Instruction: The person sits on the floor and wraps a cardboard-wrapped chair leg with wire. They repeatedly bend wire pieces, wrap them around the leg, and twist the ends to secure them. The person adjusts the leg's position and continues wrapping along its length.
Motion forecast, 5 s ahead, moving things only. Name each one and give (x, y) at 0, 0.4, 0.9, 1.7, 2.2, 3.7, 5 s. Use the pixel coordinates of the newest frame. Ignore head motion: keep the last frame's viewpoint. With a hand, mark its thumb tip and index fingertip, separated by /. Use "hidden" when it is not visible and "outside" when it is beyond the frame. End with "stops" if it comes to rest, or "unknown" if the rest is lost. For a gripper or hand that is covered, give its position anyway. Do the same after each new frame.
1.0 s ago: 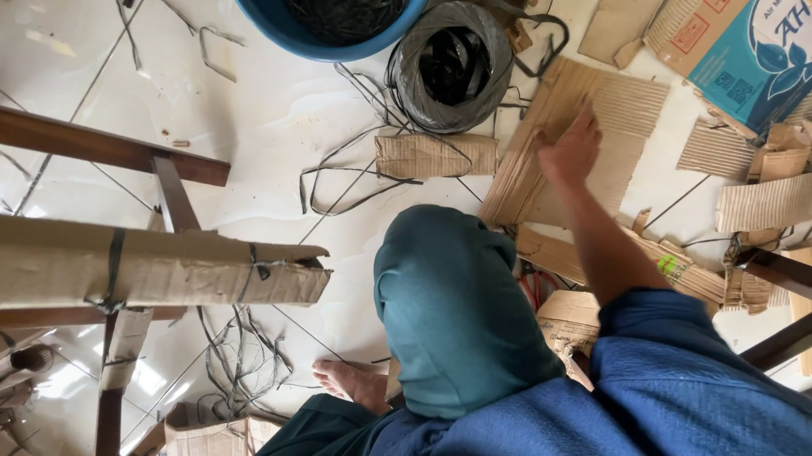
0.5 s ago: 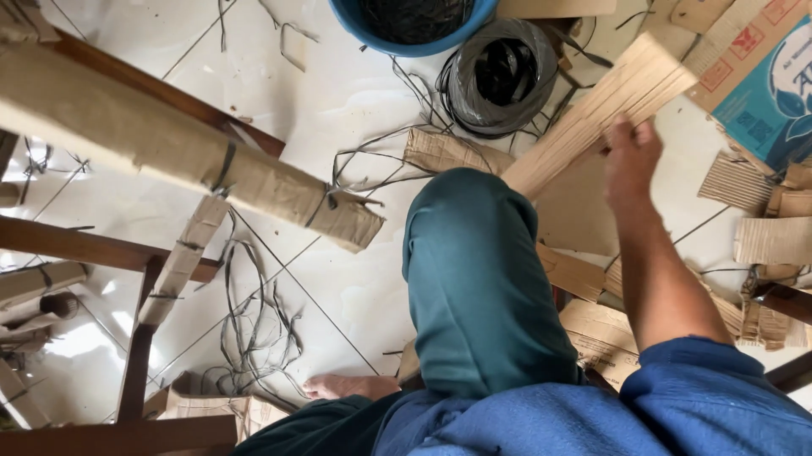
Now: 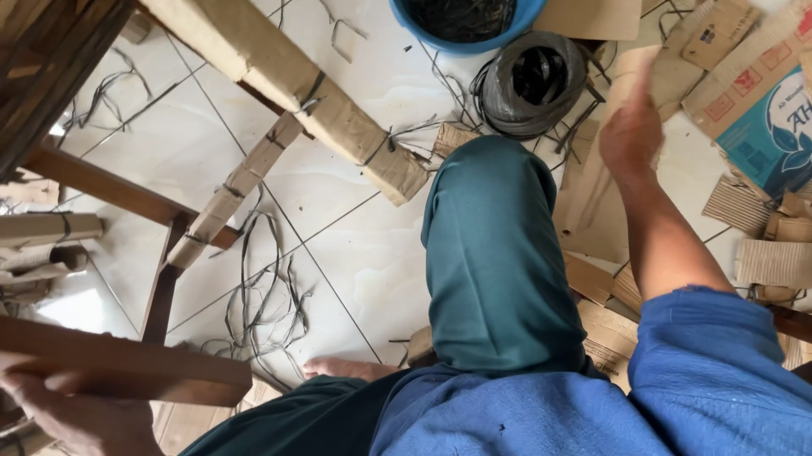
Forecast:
folded cardboard strip: (606, 137) (598, 90) (496, 63) (439, 175) (342, 325) (108, 384) (70, 365)
wooden chair with cardboard-wrapped legs: (171, 203) (166, 211) (181, 217) (153, 251) (153, 260) (134, 297) (126, 292)
blue plastic basin of black ties: (466, 13) (466, 13) (466, 13) (410, 85) (338, 240) (309, 267) (309, 267)
left hand: (7, 382)/(56, 340) (27, 373)/(56, 365) (61, 375)/(84, 378) (49, 363)/(47, 341) (46, 366)/(67, 344) outside/(10, 424) (68, 372)/(8, 338)
right hand: (628, 112)/(652, 58) (605, 74)/(614, 26) outside (432, 170)/(434, 167) (354, 323)/(349, 319) (104, 327)/(96, 325) (139, 368)/(183, 343)

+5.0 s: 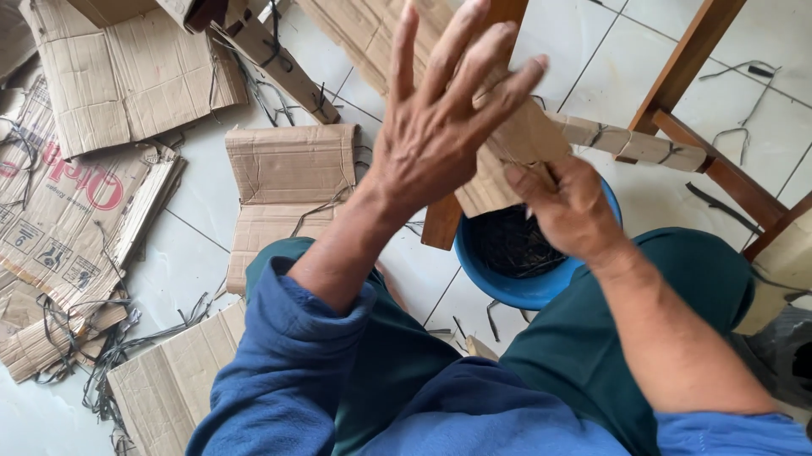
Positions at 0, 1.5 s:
folded cardboard strip: (463, 101) (475, 124)
left hand: (448, 100)/(538, 61) (502, 133)/(457, 78)
right hand: (508, 174)/(523, 192) (476, 191)/(475, 199)

